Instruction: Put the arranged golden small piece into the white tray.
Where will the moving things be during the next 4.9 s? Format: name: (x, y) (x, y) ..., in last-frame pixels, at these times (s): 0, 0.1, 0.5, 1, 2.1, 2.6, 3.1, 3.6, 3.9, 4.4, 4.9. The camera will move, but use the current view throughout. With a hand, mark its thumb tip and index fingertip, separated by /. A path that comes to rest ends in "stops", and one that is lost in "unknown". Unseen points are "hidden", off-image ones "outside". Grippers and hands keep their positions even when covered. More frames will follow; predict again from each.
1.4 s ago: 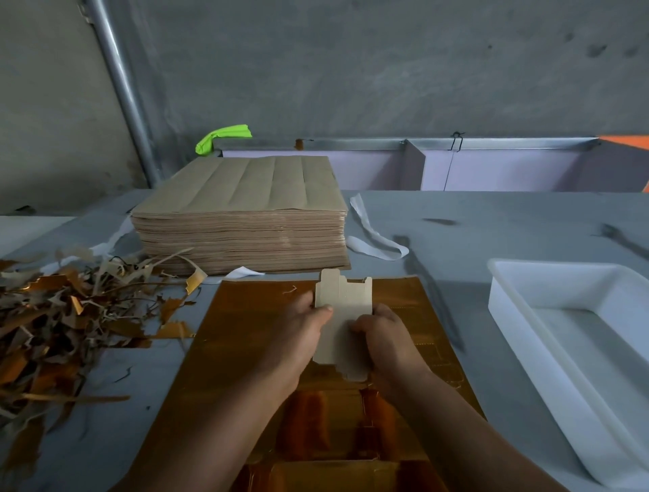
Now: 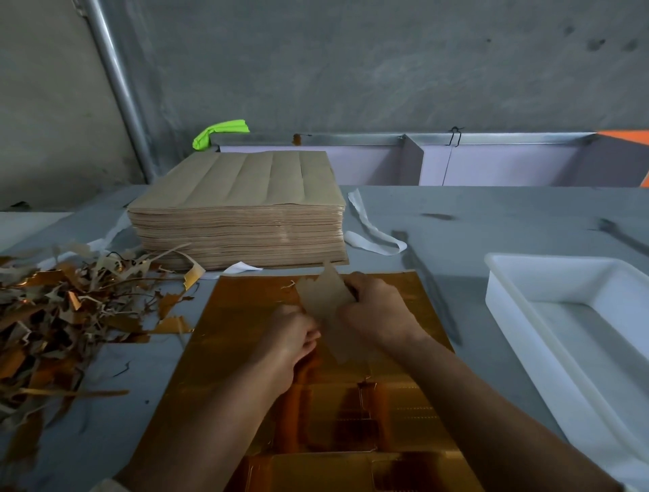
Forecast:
stack of small die-cut cardboard pieces: (335, 312) (333, 314) (332, 327) (340, 316) (335, 338) (356, 327) (371, 321) (417, 332) (474, 286) (517, 268) (551, 307)
white plastic tray: (588, 347) (588, 347) (588, 347) (588, 347) (588, 347) (588, 347) (588, 347) (588, 347) (588, 347) (636, 359) (579, 360)
left hand: (315, 325)/(317, 312) (305, 326)/(302, 312) (301, 324)/(294, 310) (338, 322)/(329, 304) (331, 336)/(339, 322) (352, 325)/(344, 314) (362, 325)/(358, 301) (408, 326)/(411, 303) (480, 361)/(470, 315) (536, 386)/(579, 344) (487, 369)/(504, 350)
right hand: (334, 304)/(334, 281) (334, 304)/(328, 285) (331, 314)/(328, 300) (339, 313)/(341, 300) (369, 307)/(365, 306) (377, 304)/(375, 302) (391, 286)/(388, 261) (397, 294)/(395, 297) (484, 244)/(483, 256) (541, 239)/(539, 246) (549, 263)/(546, 279)

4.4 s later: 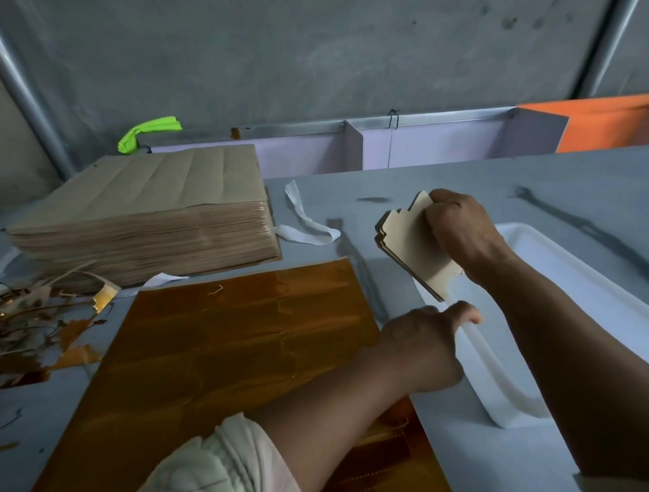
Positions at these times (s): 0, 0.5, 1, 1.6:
stack of small die-cut cardboard pieces: (420, 246) (458, 278) (468, 369) (473, 374)
white plastic tray: (532, 314) (487, 324) (488, 320) (493, 318)
left hand: (447, 356)/(481, 310) (404, 348)/(415, 327) (399, 346)/(410, 324) (398, 348)/(409, 322)
right hand: (438, 215)/(434, 222) (453, 236)/(451, 252) (433, 344)/(443, 356) (449, 356)/(449, 355)

